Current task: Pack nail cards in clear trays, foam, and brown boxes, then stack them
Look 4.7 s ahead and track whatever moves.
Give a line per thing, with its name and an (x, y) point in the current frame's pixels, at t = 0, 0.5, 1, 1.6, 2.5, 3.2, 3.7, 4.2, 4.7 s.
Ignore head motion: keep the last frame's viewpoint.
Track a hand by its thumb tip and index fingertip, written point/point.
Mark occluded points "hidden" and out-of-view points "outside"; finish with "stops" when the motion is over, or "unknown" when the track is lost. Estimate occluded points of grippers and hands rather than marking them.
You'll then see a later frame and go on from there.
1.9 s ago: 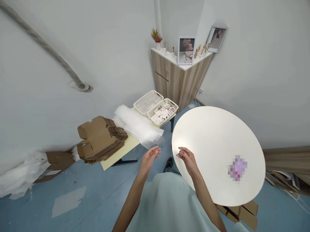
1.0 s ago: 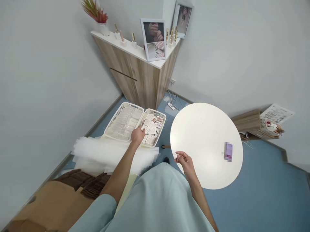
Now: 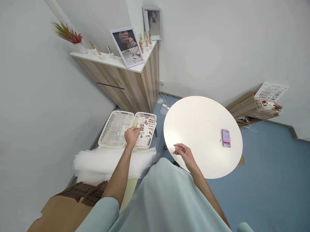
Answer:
card of brown press-on nails: (141, 130) (183, 143) (196, 147) (193, 146) (185, 145) (185, 147) (187, 147) (188, 151) (192, 153)
left hand: (140, 129)/(140, 130) (181, 142)/(178, 145) (196, 152)/(194, 152) (192, 149)/(188, 150) (189, 154)/(181, 145) (182, 149)/(178, 145) (184, 149)/(180, 149) (184, 147)/(182, 144) (193, 150)/(192, 144)
right hand: (176, 147)/(174, 147) (189, 143)/(187, 145) (203, 142)/(197, 142) (201, 141)/(198, 144) (192, 145)/(190, 147) (193, 145)/(191, 148) (196, 146)/(193, 147) (197, 156)/(194, 155) (199, 156)/(196, 155)

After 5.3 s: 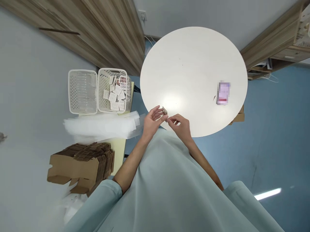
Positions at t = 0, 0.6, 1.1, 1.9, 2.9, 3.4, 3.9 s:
card of brown press-on nails: (164, 112) (158, 114) (156, 112) stops
clear hinged plastic tray: hidden hidden hidden hidden (82, 96) (136, 101) (167, 110)
left hand: (167, 115)/(161, 107) (155, 115)/(152, 111) (141, 112)/(141, 106) (87, 109)/(84, 101) (82, 96)/(79, 91) (129, 101)/(130, 95) (163, 109)/(160, 104)
right hand: (167, 118)/(168, 123) (163, 113)/(163, 116) (160, 114)/(160, 116) (110, 112)/(116, 111) (114, 112)/(119, 112) (142, 106)/(145, 107) (173, 114)/(174, 115)

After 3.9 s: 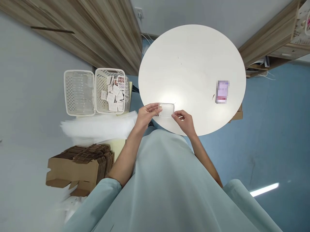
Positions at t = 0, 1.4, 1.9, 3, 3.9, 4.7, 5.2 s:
card of brown press-on nails: (156, 112) (156, 112) (156, 112) (156, 112) (163, 112) (184, 116) (177, 120)
clear hinged plastic tray: (167, 110) (178, 123) (177, 126) (157, 121) (150, 122) (176, 115) (177, 115)
left hand: (163, 109)/(160, 104) (178, 128)/(175, 115) (175, 129)/(174, 117) (154, 124)/(153, 115) (148, 126)/(146, 117) (174, 120)/(172, 108) (175, 122)/(173, 109)
right hand: (173, 114)/(174, 114) (178, 133)/(181, 125) (179, 134)/(182, 128) (166, 107)/(167, 106) (165, 113)/(165, 110) (189, 119)/(191, 115) (182, 121)/(182, 118)

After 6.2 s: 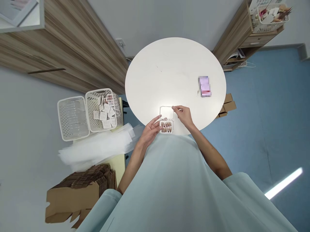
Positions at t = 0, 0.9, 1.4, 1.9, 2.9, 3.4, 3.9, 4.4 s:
card of brown press-on nails: (166, 127) (163, 121) (163, 122) (157, 122) (148, 121) stops
clear hinged plastic tray: (166, 121) (163, 121) (163, 120) (157, 121) (149, 121) stops
left hand: (163, 127)/(162, 115) (158, 121)/(159, 113) (157, 121)/(157, 112) (153, 128)/(152, 125) (144, 126)/(144, 126) (105, 152)/(105, 149) (100, 152)/(94, 151) (92, 155)/(97, 152)
right hand: (172, 106)/(172, 110) (169, 127)/(172, 125) (167, 126)/(170, 129) (161, 125)/(165, 128) (151, 124)/(154, 129) (125, 140)/(130, 141) (107, 155)/(110, 156) (106, 158)/(109, 158)

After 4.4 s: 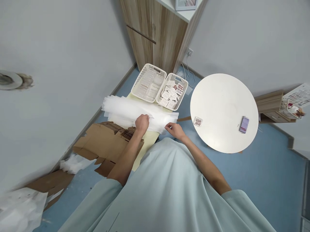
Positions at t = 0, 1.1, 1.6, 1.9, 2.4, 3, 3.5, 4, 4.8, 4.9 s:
card of brown press-on nails: (198, 122) (198, 122) (198, 122) (198, 122) (198, 122) (198, 122) hidden hidden (213, 128) (215, 130)
clear hinged plastic tray: (198, 122) (198, 122) (198, 122) (198, 122) (198, 122) (198, 122) hidden hidden (213, 128) (215, 129)
white foam sheet: (141, 113) (199, 118) (229, 123) (230, 120) (223, 120) (223, 121) (220, 119) (218, 120) (223, 125) (223, 125)
right hand: (166, 127)/(165, 128) (218, 118)/(213, 115) (250, 127)/(246, 123) (245, 130)/(243, 125) (227, 130)/(225, 133) (226, 125)/(219, 126) (229, 128)/(224, 128) (225, 131)/(223, 130) (226, 133)/(227, 133) (225, 134)/(226, 134)

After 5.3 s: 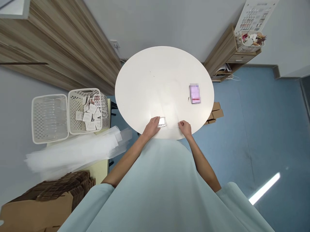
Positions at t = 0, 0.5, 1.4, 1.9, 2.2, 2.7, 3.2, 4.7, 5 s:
clear hinged plastic tray: (162, 122) (162, 122) (159, 123) (159, 123) (159, 123) (159, 123) (160, 125) (158, 116) (159, 124)
white foam sheet: (168, 114) (167, 112) (157, 114) (157, 113) (157, 113) (157, 113) (157, 113) (157, 108) (157, 116)
left hand: (159, 128)/(162, 118) (161, 127)/(161, 117) (155, 123)/(155, 125) (154, 123)/(154, 125) (153, 123)/(152, 119) (163, 133)/(163, 121) (159, 131)/(163, 123) (155, 118)/(158, 112) (161, 129)/(158, 120)
right hand: (179, 123)/(179, 125) (174, 122)/(174, 124) (162, 124)/(164, 125) (163, 121)/(165, 122) (162, 122)/(165, 124) (163, 121)/(165, 122) (169, 125)/(161, 122) (160, 120)/(156, 112) (162, 128)/(160, 121)

